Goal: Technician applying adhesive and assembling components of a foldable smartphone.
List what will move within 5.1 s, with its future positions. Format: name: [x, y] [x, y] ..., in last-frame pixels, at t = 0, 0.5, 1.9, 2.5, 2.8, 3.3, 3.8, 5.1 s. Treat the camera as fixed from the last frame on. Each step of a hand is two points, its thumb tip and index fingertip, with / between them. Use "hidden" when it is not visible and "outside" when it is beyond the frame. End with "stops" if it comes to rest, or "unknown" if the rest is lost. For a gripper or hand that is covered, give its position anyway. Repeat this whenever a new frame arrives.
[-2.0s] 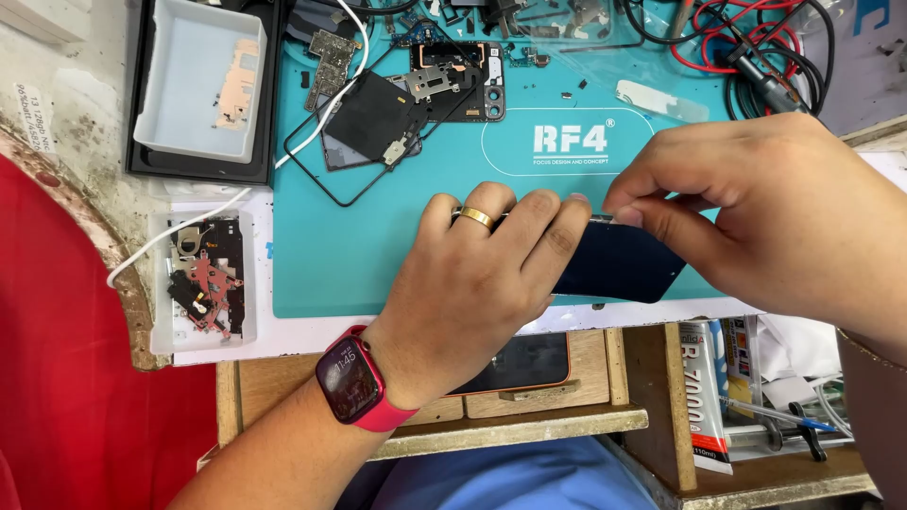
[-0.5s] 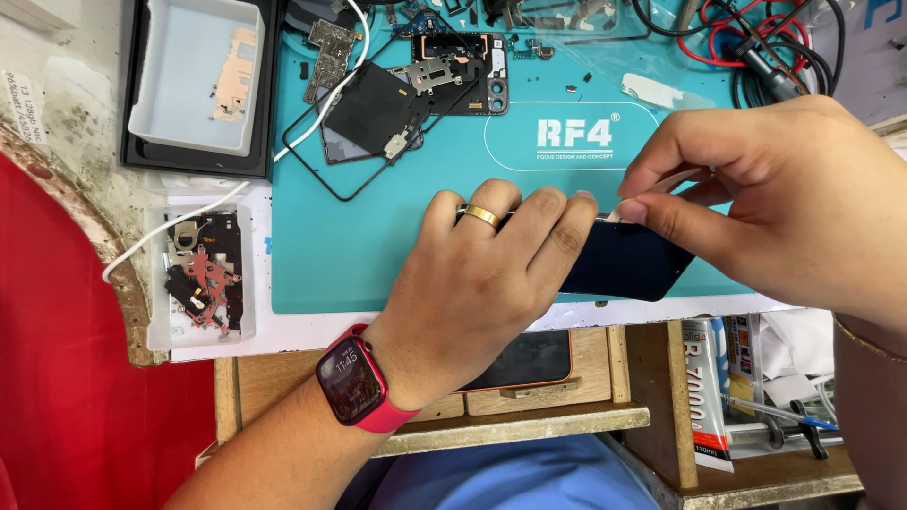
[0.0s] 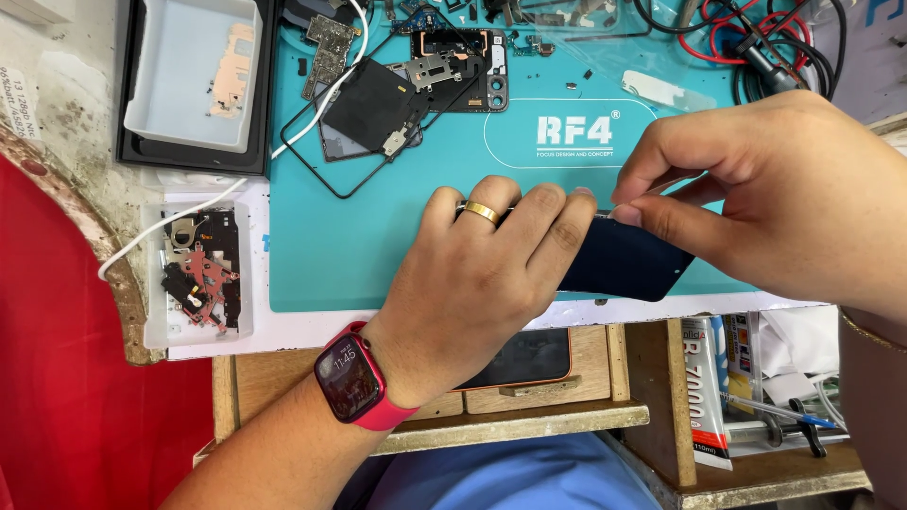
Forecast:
foldable smartphone with peeling screen: [584, 251] [583, 246] [546, 213] [530, 272] [542, 253] stops
thin pink pry card: [655, 194] [715, 145] [796, 248] stops
left hand: [553, 209]/[576, 193] [541, 260]/[559, 180] [560, 278]/[529, 271] [578, 314]/[534, 278] [589, 312]/[552, 291] [426, 343]/[436, 298] [393, 292]/[449, 243] [351, 295]/[367, 288]
right hand: [633, 205]/[627, 212] [741, 123]/[751, 93] [649, 278]/[621, 239] [617, 339]/[627, 220] [614, 316]/[619, 207] [618, 308]/[627, 203] stops

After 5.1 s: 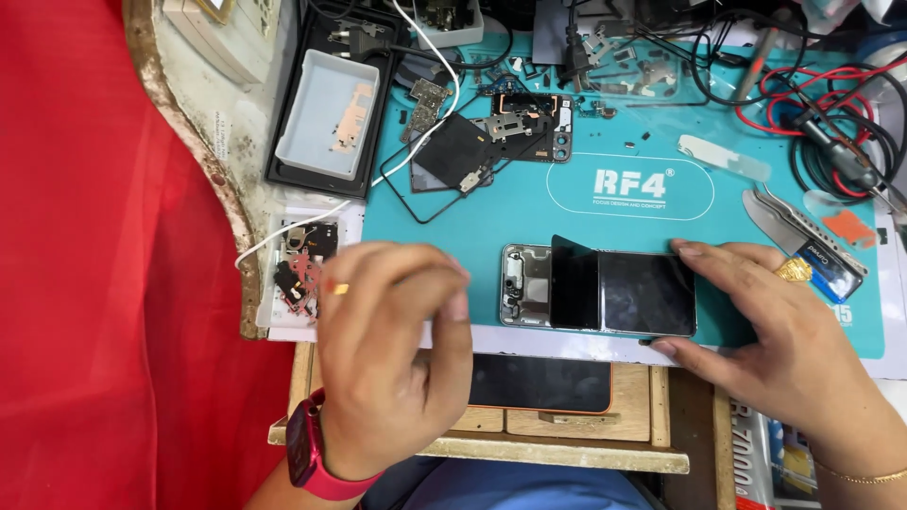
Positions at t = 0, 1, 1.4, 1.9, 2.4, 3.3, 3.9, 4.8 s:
translucent needle-tip squeeze bottle: hidden hidden hidden hidden hidden hidden outside [710, 401]
left hand: [449, 294]/[460, 290] [464, 346]/[496, 301] [469, 323]/[496, 304] [498, 317]/[499, 280] [500, 349]/[519, 299] [505, 348]/[486, 297] [565, 282]/[551, 220] [502, 237]/[484, 186]
right hand: [662, 345]/[686, 252] [660, 341]/[687, 256] [658, 340]/[686, 256] [660, 339]/[690, 254] [660, 341]/[689, 253] [656, 342]/[683, 262] outside [722, 400]/[694, 356]

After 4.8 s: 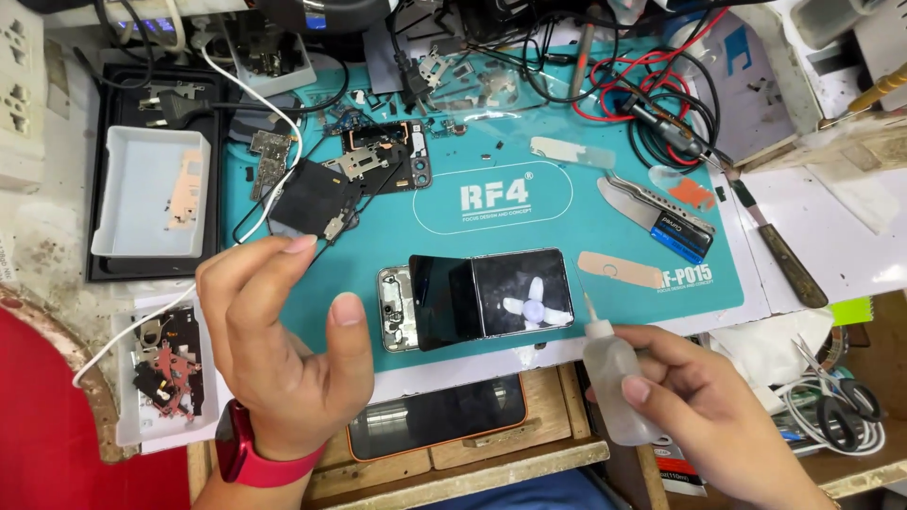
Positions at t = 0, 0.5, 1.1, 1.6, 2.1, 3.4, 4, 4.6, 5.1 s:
translucent needle-tip squeeze bottle: [618, 382] [615, 377] [613, 378] [613, 379] [619, 404] [615, 432] [684, 325] [679, 289] [674, 288]
right hand: [626, 380]/[598, 340] [623, 374]/[596, 337] [621, 374]/[593, 341] [620, 376]/[596, 341] [636, 407]/[619, 354] [627, 429]/[606, 380] [689, 355]/[693, 285] [708, 287]/[669, 264] [705, 286]/[662, 266]

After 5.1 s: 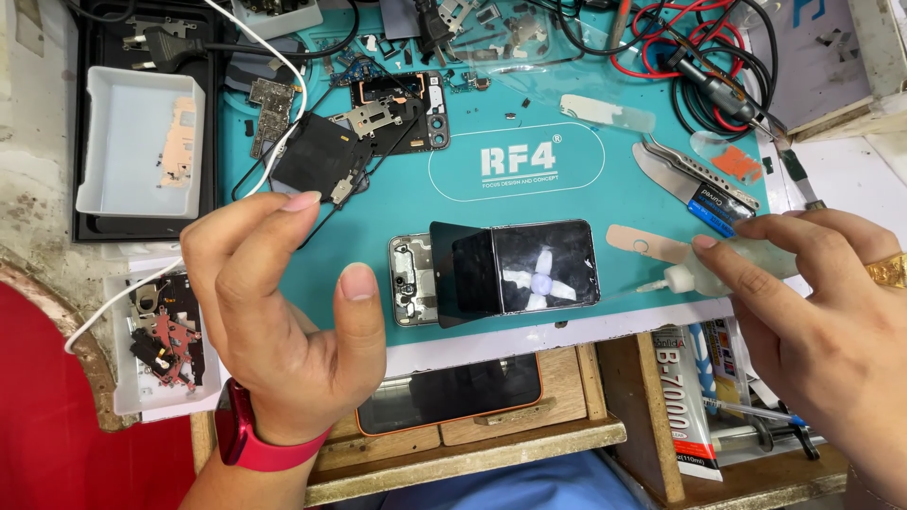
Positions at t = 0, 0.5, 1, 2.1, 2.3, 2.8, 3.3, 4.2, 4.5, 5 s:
thin pink pry card: [651, 244] [651, 244] [651, 244] [648, 443] [654, 428] [629, 426] [623, 422] [644, 445] [654, 374] [670, 250]
translucent needle-tip squeeze bottle: [730, 269] outside outside stops
left hand: [349, 268]/[304, 210] [338, 279]/[286, 223] [334, 279]/[276, 226] [673, 462]/[630, 486] [690, 459]/[663, 493] [668, 446]/[644, 465] [660, 445]/[645, 454] [641, 409]/[631, 419] [637, 395]/[626, 402] [563, 329]/[579, 207]
right hand: [749, 266]/[704, 243] [882, 233]/outside [824, 256]/[852, 237] [683, 428]/[668, 457] [699, 383]/[645, 420] [667, 414]/[649, 439] [652, 415]/[633, 430] [646, 406]/[634, 411] [690, 367]/[666, 382] [692, 254]/[691, 249]

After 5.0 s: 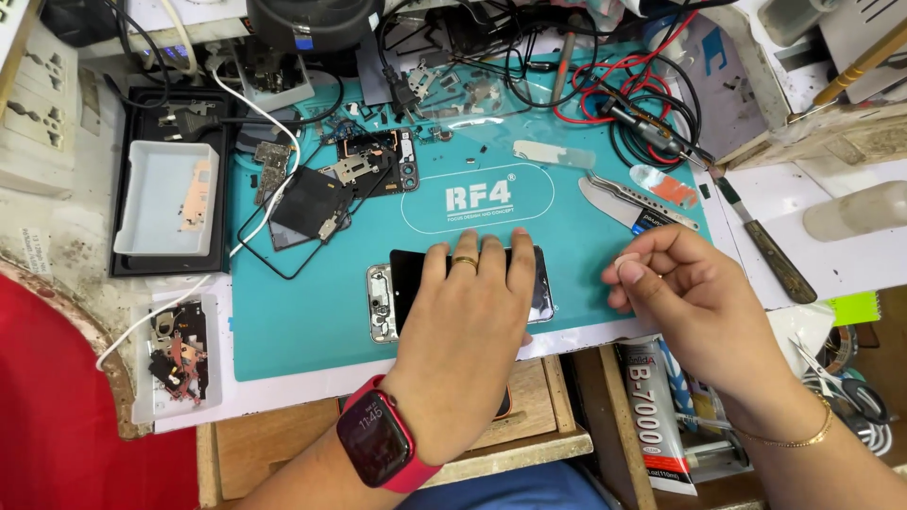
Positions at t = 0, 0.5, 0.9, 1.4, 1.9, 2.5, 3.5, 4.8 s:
thin pink pry card: [626, 269] [635, 332] [626, 341] [628, 375] [612, 390] [609, 399] [605, 394] [619, 412]
left hand: [522, 342]/[521, 232] [612, 348]/[632, 312] [604, 340]/[611, 330] [603, 337]/[601, 318] [596, 350]/[595, 321] [608, 355]/[614, 334] [597, 359]/[607, 335] [602, 353]/[600, 358]
right hand: [625, 268]/[625, 265] [643, 318]/[634, 289] [633, 330]/[631, 304] [657, 343]/[564, 303] [615, 360]/[617, 363] [611, 367]/[610, 370] [614, 359]/[607, 372] [616, 369]/[618, 387]

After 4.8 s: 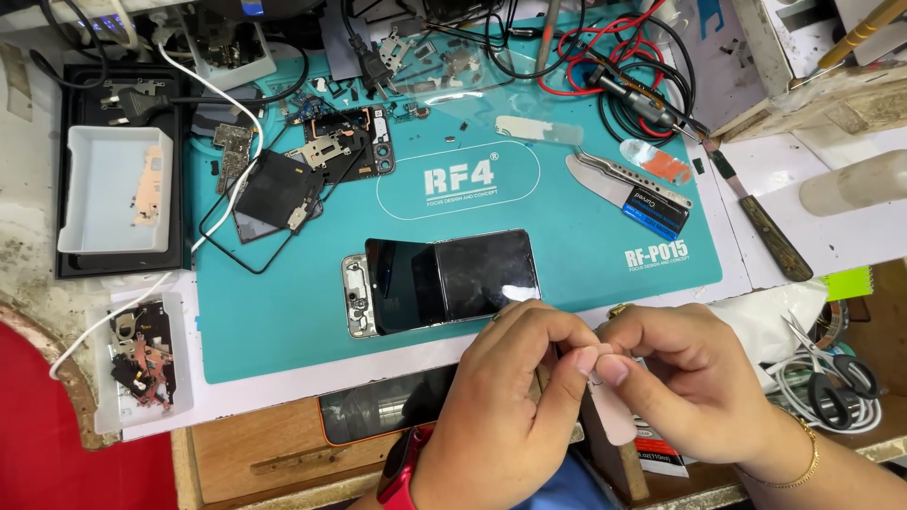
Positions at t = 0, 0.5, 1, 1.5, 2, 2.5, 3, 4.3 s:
foldable smartphone with peeling screen: [439, 283] [439, 283] [439, 283] [439, 283] [444, 289] [420, 273] [404, 267] [397, 267]
thin pink pry card: [609, 399] [602, 391] [604, 384] [609, 361] [619, 306] [609, 268] hidden [533, 261]
left hand: [590, 349]/[588, 352] [550, 316]/[540, 358] [583, 338]/[579, 357] [509, 340]/[519, 224] [477, 304]/[510, 241] [483, 253]/[502, 221] [481, 253]/[495, 226] [483, 254]/[493, 224]
right hand: [605, 361]/[607, 379] [601, 358]/[603, 386] [604, 356]/[601, 377] [614, 335]/[601, 356] [617, 305]/[607, 318] [611, 275]/[606, 269] [609, 224]/[582, 238] [544, 257]/[542, 265]

